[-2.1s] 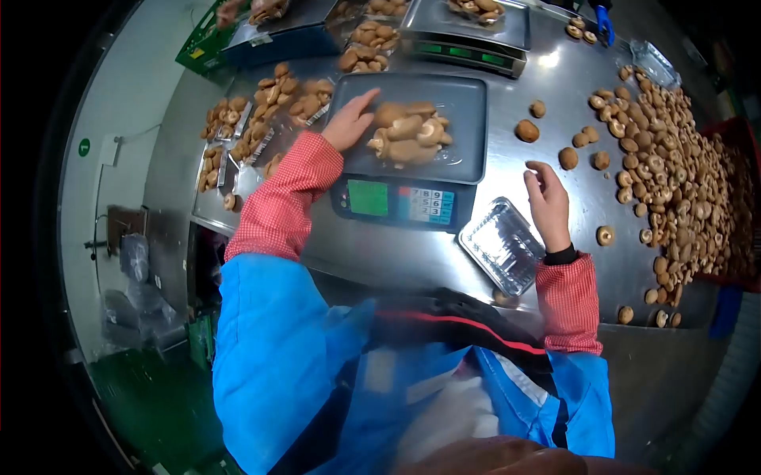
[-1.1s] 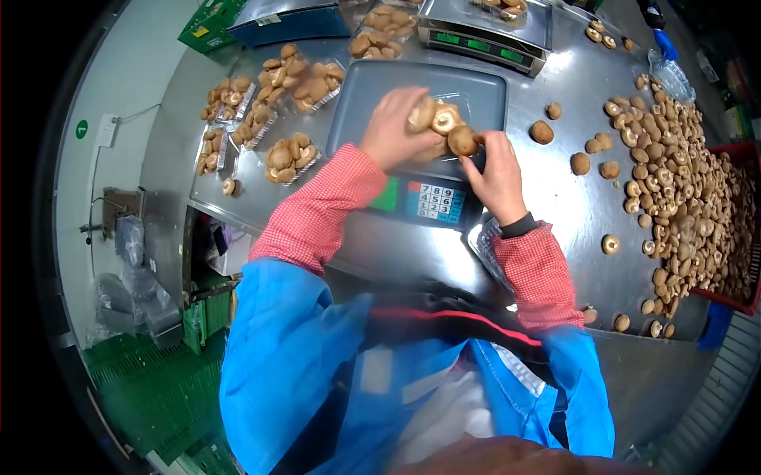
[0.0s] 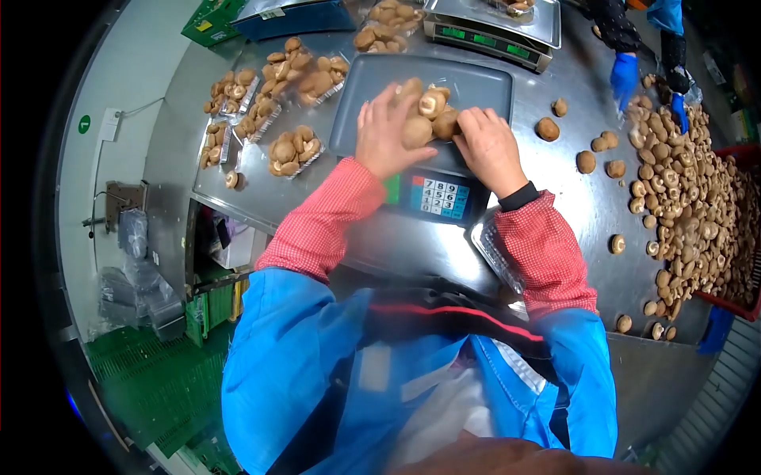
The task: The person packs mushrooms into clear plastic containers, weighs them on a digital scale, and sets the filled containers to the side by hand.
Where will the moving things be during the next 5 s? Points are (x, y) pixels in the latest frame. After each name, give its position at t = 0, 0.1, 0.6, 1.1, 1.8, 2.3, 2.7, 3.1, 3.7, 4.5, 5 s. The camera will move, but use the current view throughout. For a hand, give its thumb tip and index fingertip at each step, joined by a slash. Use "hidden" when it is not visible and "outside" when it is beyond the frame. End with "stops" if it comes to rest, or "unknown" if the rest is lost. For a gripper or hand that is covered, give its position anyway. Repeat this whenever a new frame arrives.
clear plastic mushroom container: (428, 115) (430, 114) (430, 112) (418, 113) (423, 112) (434, 113) (429, 112) (423, 117) (420, 107) outside outside
clear plastic mushroom container: hidden hidden hidden hidden hidden hidden hidden hidden hidden (510, 237) (528, 243)
stack of empty clear containers: (493, 247) (493, 247) (493, 247) (493, 247) (493, 247) (493, 247) (493, 247) (493, 247) (493, 247) (510, 245) (508, 243)
round brown mushroom: hidden hidden hidden hidden hidden hidden (558, 111) (570, 301) stops
left hand: (429, 148)/(416, 94) (428, 145)/(406, 85) (426, 128)/(410, 81) (370, 98)/(364, 85) (394, 102)/(381, 85) (430, 130)/(411, 87) (434, 135)/(404, 81) (362, 134)/(355, 125) (372, 121)/(368, 123) outside/(321, 3) (569, 199)/(573, 178)
right hand: (462, 136)/(466, 124) (463, 139)/(470, 125) (456, 140)/(462, 119) (504, 255)/(511, 250) (486, 269)/(498, 256) (456, 100)/(466, 91) (542, 118)/(551, 117) (517, 256)/(523, 251) (506, 274)/(508, 271) (533, 257)/(537, 257) (539, 252)/(558, 245)

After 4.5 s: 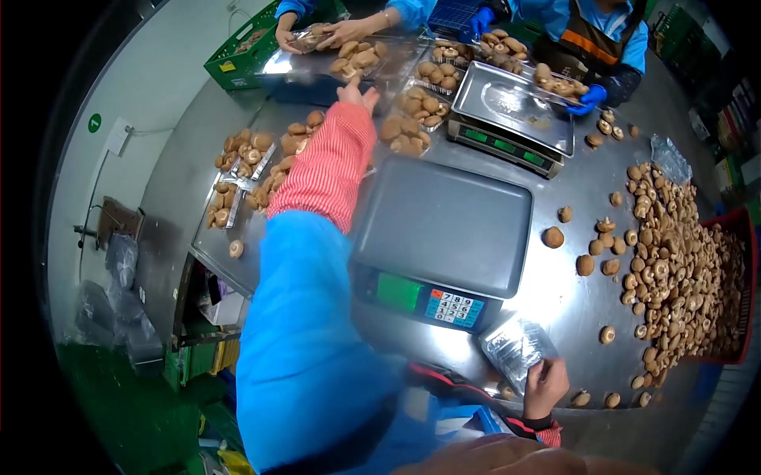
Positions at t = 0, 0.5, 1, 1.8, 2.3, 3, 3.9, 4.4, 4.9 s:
clear plastic mushroom container: (520, 349) (531, 353) (610, 374) (637, 328) (635, 342) (597, 344) (471, 232) stops
round brown mushroom: (564, 390) (564, 390) (564, 390) (564, 390) (564, 390) (564, 390) (566, 311) hidden hidden
left hand: (354, 72)/(353, 83) (574, 316)/(578, 292) (593, 294)/(606, 257) (637, 324)/(641, 286) (624, 373)/(647, 365) (577, 336)/(582, 331) (436, 214)/(440, 205) (445, 227)/(447, 206) (381, 225)/(388, 217)
right hand: (539, 365)/(543, 365) (545, 362)/(563, 356) (624, 379)/(629, 372) (649, 328)/(659, 325) (636, 358)/(637, 352) (598, 373)/(600, 363) (564, 311)/(573, 295) (475, 248)/(479, 229) (556, 231)/(569, 223)

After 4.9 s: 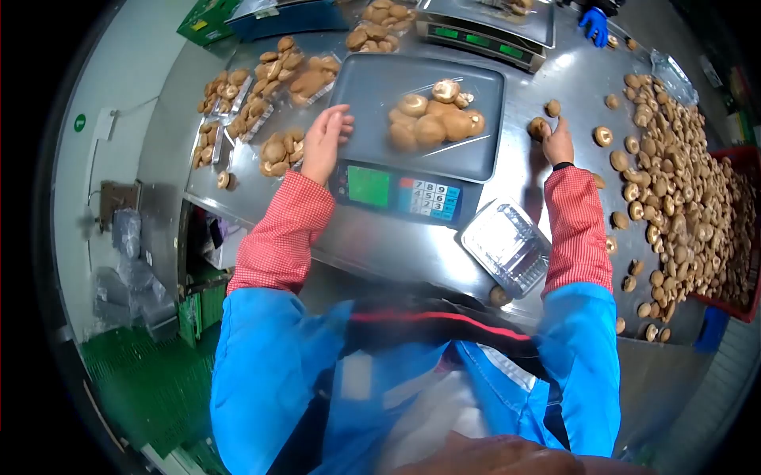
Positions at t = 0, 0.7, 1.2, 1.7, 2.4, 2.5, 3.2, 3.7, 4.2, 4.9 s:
clear plastic mushroom container: (438, 120) (438, 120) (421, 104) (392, 77) (377, 53) (366, 35) (355, 3) outside outside outside
clear plastic mushroom container: hidden hidden hidden hidden hidden hidden hidden hidden (534, 252) (622, 305)
large brown mushroom: (539, 128) (488, 87) (437, 107) (411, 81) (394, 55) (383, 36) outside hidden hidden hidden
brown mushroom with pale underside: hidden hidden (551, 183) (580, 218) stops
left hand: (337, 114)/(347, 108) (394, 148)/(384, 141) (364, 120)/(362, 111) (336, 102)/(335, 94) (336, 83)/(340, 81) (328, 68)/(332, 65) (333, 25)/(332, 24) outside/(310, 1) (497, 106)/(491, 132) (617, 202)/(616, 166)
right hand: (543, 123)/(558, 117) (497, 88)/(490, 78) (559, 182)/(571, 170) (549, 240)/(554, 235) (493, 274)/(497, 277) (494, 275)/(497, 272) (496, 270)/(498, 266) (497, 276)/(500, 270) (541, 269)/(547, 275) (631, 314)/(637, 307)

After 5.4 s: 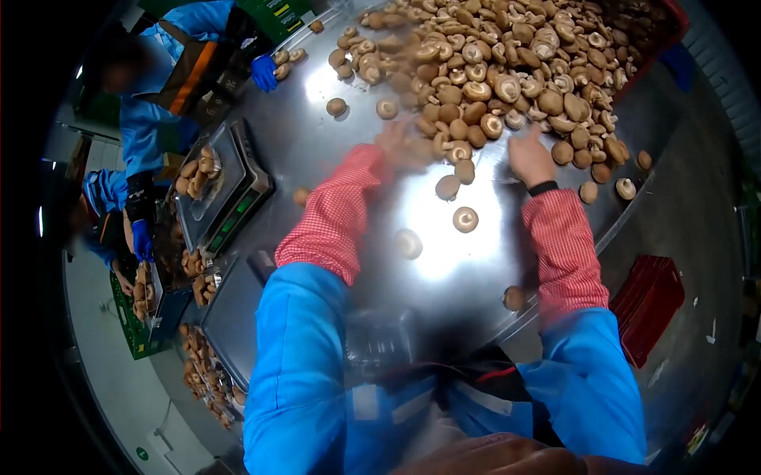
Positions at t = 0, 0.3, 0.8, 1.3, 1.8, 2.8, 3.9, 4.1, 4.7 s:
clear plastic mushroom container: (505, 152) (487, 151) (499, 197) (440, 246) (264, 300) (237, 358) (238, 351) (235, 357) (227, 371)
left hand: (424, 171)/(403, 112) (474, 169)/(451, 112) (503, 239)/(518, 186) (402, 266)/(400, 249) (235, 330)/(234, 319) (234, 364)/(216, 351) (249, 372)/(239, 372) (256, 376)/(240, 378) (240, 365)/(230, 365)
right hand: (514, 139)/(537, 128) (495, 137)/(513, 116) (519, 193)/(510, 178) (476, 247)/(473, 220) (429, 293)/(425, 275) (257, 366)/(237, 353) (262, 337)/(250, 320) (228, 343)/(215, 333) (224, 356)/(208, 348)

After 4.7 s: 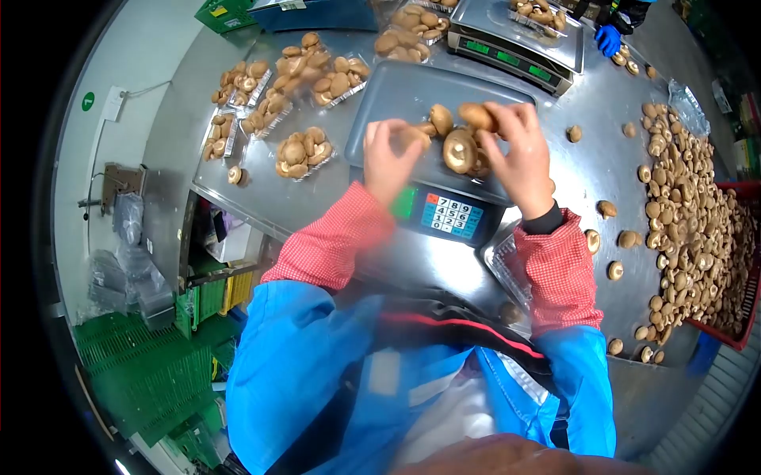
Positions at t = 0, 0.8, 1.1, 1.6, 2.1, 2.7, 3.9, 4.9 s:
clear plastic mushroom container: (454, 140) (454, 140) (458, 142) (459, 143) (457, 137) (459, 134) (456, 135) (477, 140)
left hand: (419, 143)/(403, 128) (442, 150)/(431, 98) (449, 154)/(445, 107) (447, 151)/(434, 111) (438, 132)/(436, 106) (438, 127)/(441, 102) (360, 118)/(366, 111) (424, 148)/(421, 139)
right hand: (486, 134)/(489, 109) (509, 118)/(519, 104) (481, 121)/(481, 110) (492, 128)/(499, 121) (473, 151)/(487, 138) (458, 156)/(461, 145) (511, 294)/(516, 289) (513, 298)/(518, 296)

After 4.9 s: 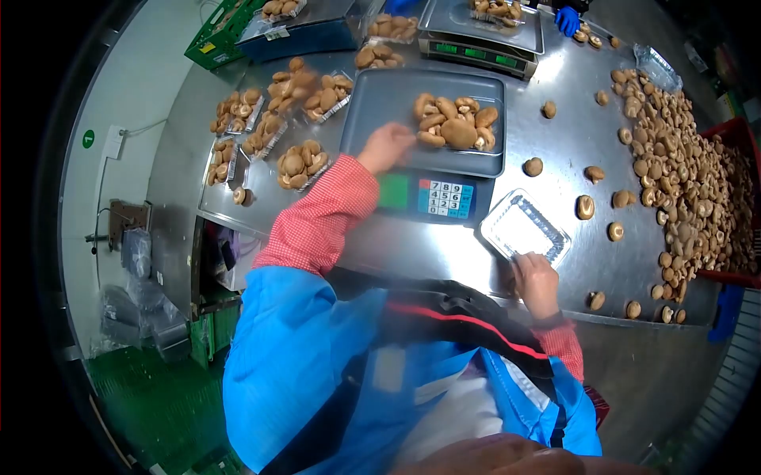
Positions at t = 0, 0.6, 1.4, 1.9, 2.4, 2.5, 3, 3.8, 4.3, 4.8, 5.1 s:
clear plastic mushroom container: (455, 123) (393, 65) (344, 64) (352, 54) hidden hidden hidden hidden hidden hidden hidden
clear plastic mushroom container: hidden hidden hidden (540, 226) (592, 270) (596, 280) (658, 245) (665, 229) (628, 237) (583, 183) (495, 133)
left hand: (410, 138)/(406, 132) (363, 95)/(359, 93) (339, 91)/(337, 87) (456, 116)/(455, 134) (581, 242)/(589, 238) (608, 249)/(611, 244) (638, 158)/(626, 121) (649, 249)/(672, 221) (611, 224)/(613, 219) (543, 159)/(545, 154) (461, 112)/(468, 108)
right hand: (516, 264)/(520, 262) (520, 260)/(522, 257) (519, 261)/(523, 258) (560, 252)/(564, 249) (601, 277)/(617, 256) (614, 276)/(611, 259) (671, 244)/(671, 253) (671, 242)/(662, 222) (642, 250)/(641, 242) (600, 210)/(607, 205) (578, 204)/(582, 195)

